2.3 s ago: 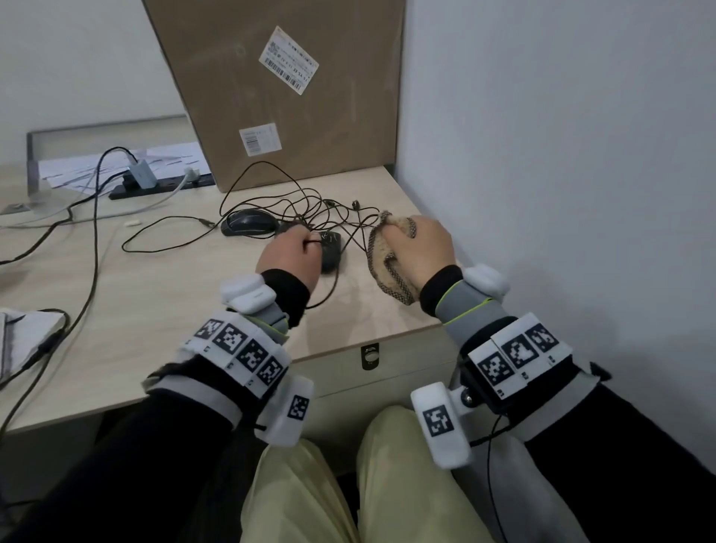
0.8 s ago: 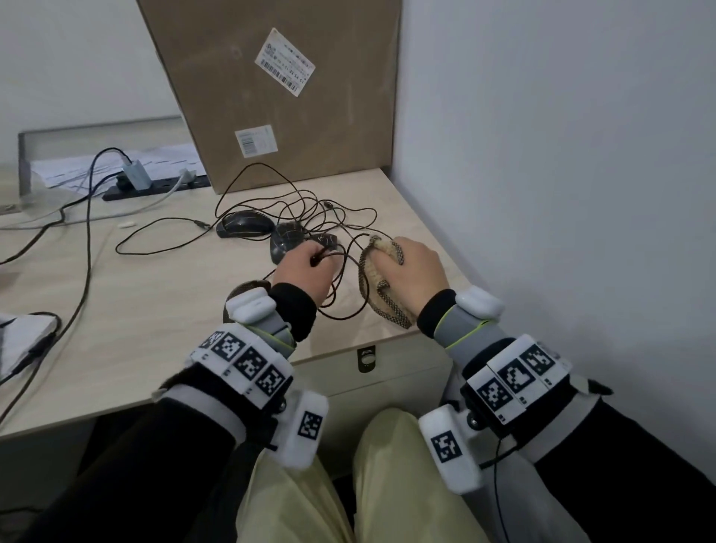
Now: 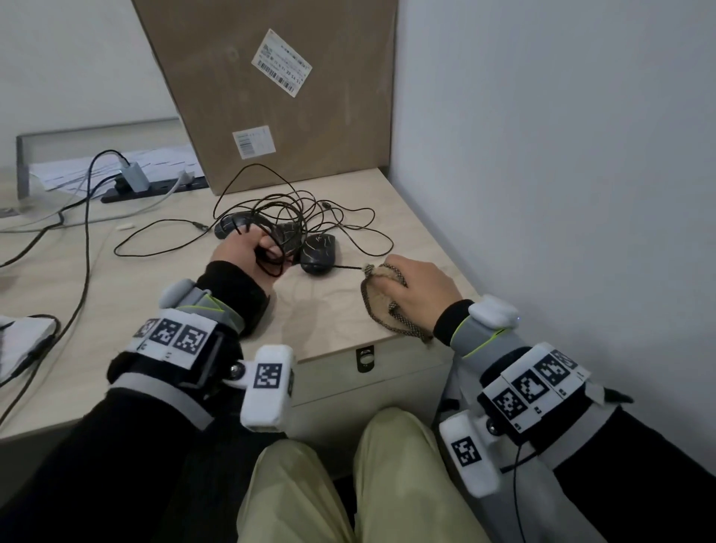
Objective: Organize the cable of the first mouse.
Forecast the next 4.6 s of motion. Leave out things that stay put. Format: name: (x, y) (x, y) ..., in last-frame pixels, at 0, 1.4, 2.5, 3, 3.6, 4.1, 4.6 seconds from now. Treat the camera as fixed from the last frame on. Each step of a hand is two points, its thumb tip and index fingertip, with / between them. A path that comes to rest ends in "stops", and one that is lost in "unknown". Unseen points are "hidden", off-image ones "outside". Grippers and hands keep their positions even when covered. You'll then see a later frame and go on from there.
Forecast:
tan woven cloth: (385, 300) (361, 306) (376, 290) (378, 299) (360, 264) (366, 263) (307, 311)
glossy black mouse: hidden hidden hidden hidden hidden (256, 309) (238, 309)
black mouse cable: (272, 246) (343, 270) (324, 232) (336, 242) (319, 247) (254, 239) (207, 266)
left hand: (258, 233)/(259, 227) (336, 249)/(341, 253) (319, 228)/(322, 237) (344, 255)/(332, 251) (328, 246)/(319, 241) (266, 240)/(260, 227) (217, 286)/(224, 275)
right hand: (370, 275)/(387, 284) (333, 275)/(346, 274) (353, 276)/(351, 265) (350, 269)/(354, 282) (344, 271)/(345, 254) (343, 258)/(370, 258) (286, 294)/(294, 289)

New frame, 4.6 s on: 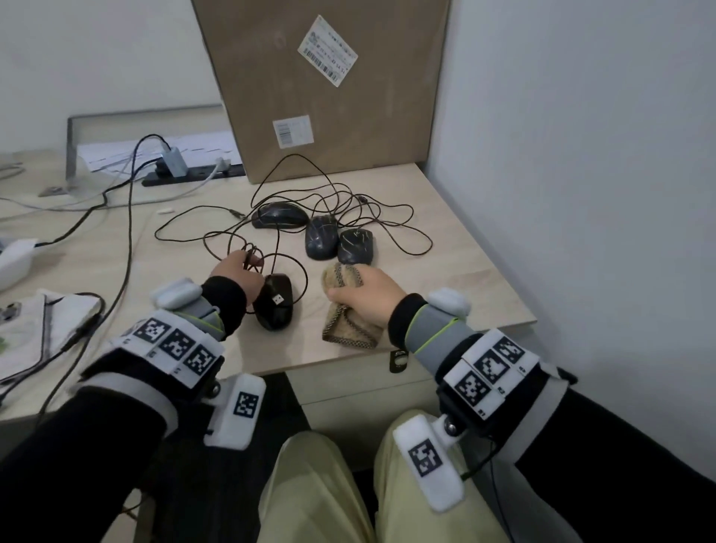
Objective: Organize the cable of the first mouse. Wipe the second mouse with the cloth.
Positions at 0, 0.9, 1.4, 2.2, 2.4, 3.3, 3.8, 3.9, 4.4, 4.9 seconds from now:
tan woven cloth: (346, 308) (241, 293) (263, 291) (383, 249) (402, 258) (422, 271) (423, 246) (426, 246) (411, 247) (433, 239)
glossy black mouse: (274, 301) (207, 283) (201, 282) stops
black wired mouse: (356, 246) (356, 246) (356, 246) (356, 246) (356, 246) (365, 244) (375, 240) (385, 246) (390, 259) (407, 267)
black mouse cable: (253, 257) (166, 238) (171, 234) (173, 272) stops
black mouse cable: hidden hidden hidden hidden hidden (399, 210) (397, 209) (407, 217) (440, 219) (407, 224)
left hand: (256, 276)/(262, 266) (173, 257)/(165, 250) (173, 248)/(186, 263) (261, 233)/(269, 239) (302, 249)/(303, 253) (383, 235)/(354, 248) (384, 235)/(380, 239) (395, 244)/(393, 245) (392, 242)/(401, 249) (407, 252)/(414, 254)
right hand: (326, 290)/(333, 284) (237, 279)/(231, 281) (264, 276)/(260, 278) (381, 238)/(375, 231) (406, 244)/(399, 239) (422, 254)/(419, 244) (429, 241)/(420, 226) (430, 244)/(420, 230) (436, 278)/(405, 258) (448, 265)/(424, 241)

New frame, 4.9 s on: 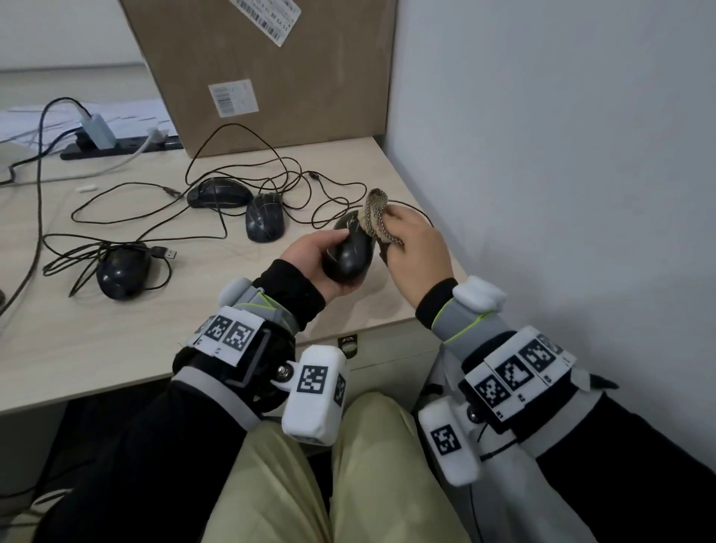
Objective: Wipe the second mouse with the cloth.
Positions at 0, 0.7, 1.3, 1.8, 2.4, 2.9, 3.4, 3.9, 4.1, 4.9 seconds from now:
tan woven cloth: (377, 218) (354, 239) (377, 231) (361, 256) (368, 252) (373, 241) (371, 241) (363, 247) (381, 229) (352, 239)
black wired mouse: (349, 249) (345, 262) (357, 274) (357, 284) (357, 280) (359, 278) (358, 278) (356, 279) (360, 274) (354, 280)
black mouse cable: (349, 202) (364, 209) (348, 216) (356, 219) (356, 217) (355, 215) (353, 216) (353, 215) (346, 213) (344, 211)
left hand: (348, 233)/(356, 235) (334, 241)/(356, 242) (340, 264)/(359, 262) (354, 268)/(364, 264) (350, 273)/(360, 261) (351, 274)/(360, 262) (354, 273)/(358, 260) (352, 273)/(357, 260) (355, 273)/(356, 255) (345, 264)/(354, 255)
right hand: (393, 245)/(368, 220) (380, 265)/(348, 245) (398, 249)/(380, 242) (383, 275)/(360, 261) (389, 275)/(372, 262) (394, 261)/(376, 252) (393, 258)/(374, 248) (383, 268)/(364, 257) (404, 252)/(382, 238) (371, 264)/(350, 238)

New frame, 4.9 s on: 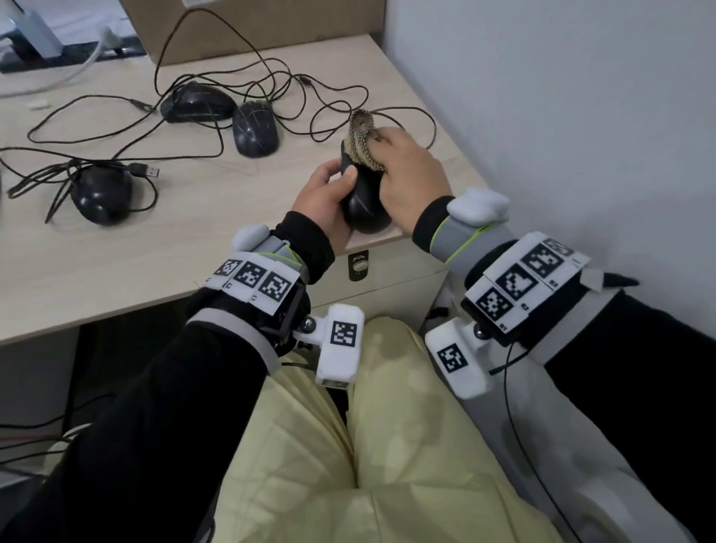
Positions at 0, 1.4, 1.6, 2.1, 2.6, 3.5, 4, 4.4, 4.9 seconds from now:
tan woven cloth: (361, 141) (353, 124) (352, 123) (346, 163) (361, 136) (341, 182) (338, 126) (320, 156) (320, 180)
black wired mouse: (365, 191) (357, 181) (356, 176) (316, 140) (348, 183) (342, 174) (342, 178) (333, 181) (314, 148)
black mouse cable: (349, 110) (323, 101) (320, 99) (335, 93) (332, 99) (330, 105) (323, 100) (327, 101) (329, 95)
left hand: (355, 171)/(364, 163) (342, 146)/(377, 150) (335, 143)/(371, 140) (317, 110)/(337, 134) (342, 165)/(356, 160) (328, 156)/(364, 157) (312, 134)/(360, 154) (281, 128)/(357, 135) (263, 120)/(335, 138)
right hand: (384, 168)/(359, 141) (379, 152)/(344, 131) (380, 159)/(338, 135) (381, 185)/(342, 148) (383, 163)/(357, 148) (367, 196)/(337, 171) (357, 154)/(335, 135) (353, 175)/(308, 152) (365, 213)/(305, 180)

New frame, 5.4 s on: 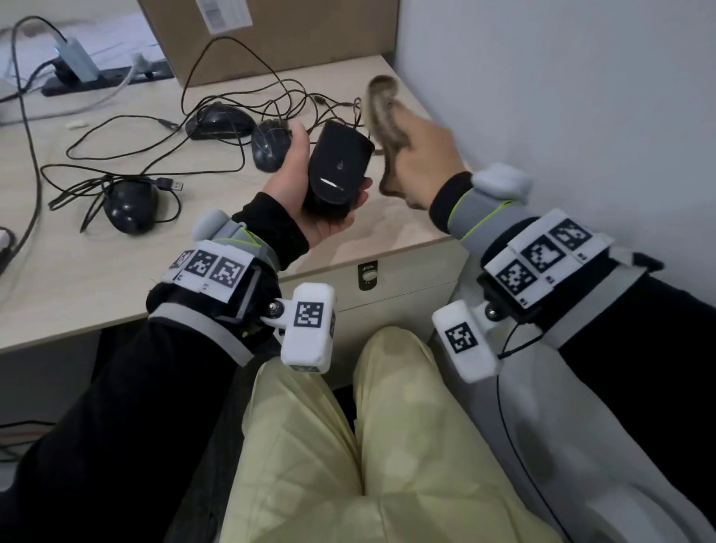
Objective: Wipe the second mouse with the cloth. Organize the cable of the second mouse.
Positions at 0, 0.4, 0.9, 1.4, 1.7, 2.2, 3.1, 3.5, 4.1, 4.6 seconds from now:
tan woven cloth: (385, 129) (366, 125) (365, 154) (390, 169) (382, 170) (457, 115) (406, 160) (371, 153) (385, 186) (411, 162)
black wired mouse: (337, 170) (342, 153) (357, 120) (399, 132) (393, 128) (299, 124) (318, 205) (305, 196) (269, 170) (269, 170)
black mouse cable: (336, 112) (338, 108) (342, 103) (345, 98) (359, 101) (371, 112) (357, 169) (349, 156) (336, 136) (336, 93)
left hand: (295, 119)/(363, 162) (300, 103)/(360, 139) (319, 90)/(364, 115) (356, 132)/(370, 132) (348, 125)/(359, 121) (291, 111)/(286, 118) (320, 190)/(291, 178) (351, 139)/(356, 156) (296, 104)/(312, 111) (245, 105)/(260, 111)
right hand: (404, 148)/(373, 112) (380, 146)/(359, 90) (382, 171)/(359, 124) (393, 160)/(380, 126) (388, 143)/(400, 146) (477, 99)/(473, 106) (410, 136)/(410, 135) (366, 160)/(375, 158) (395, 166)/(405, 168) (417, 143)/(432, 152)

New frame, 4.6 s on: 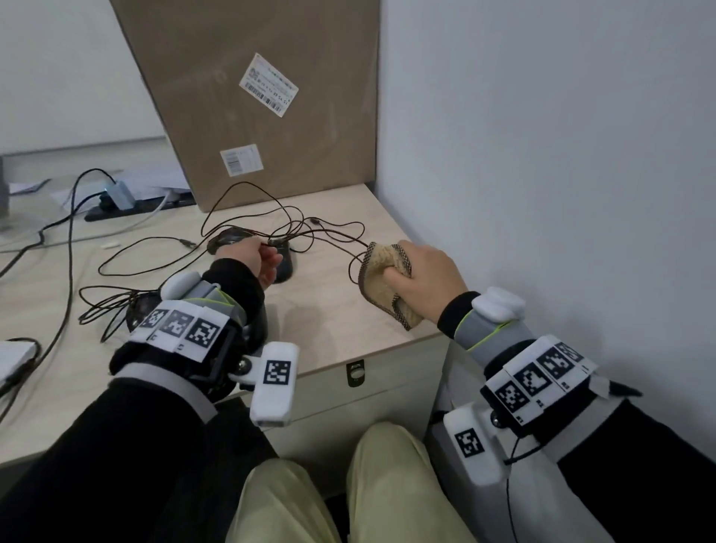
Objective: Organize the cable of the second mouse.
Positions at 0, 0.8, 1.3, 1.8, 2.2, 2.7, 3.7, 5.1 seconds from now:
tan woven cloth: (384, 282) (369, 272) (366, 278) (363, 266) (402, 223) (352, 262) (392, 237) (404, 262)
black mouse cable: (324, 233) (326, 252) (361, 267) (325, 243) (310, 217) (318, 272) (309, 174) (325, 254)
left hand: (255, 240)/(267, 246) (283, 235)/(291, 247) (349, 217)/(355, 229) (306, 237)/(318, 233) (215, 229)/(227, 221) (333, 201)/(338, 238) (237, 221)/(251, 209) (276, 223)/(281, 249)
right hand: (387, 269)/(400, 273) (368, 253)/(377, 260) (361, 262)/(368, 264) (355, 257)/(373, 252) (406, 217)/(414, 216) (343, 251)/(359, 248) (395, 224)/(397, 225) (399, 247)/(399, 248)

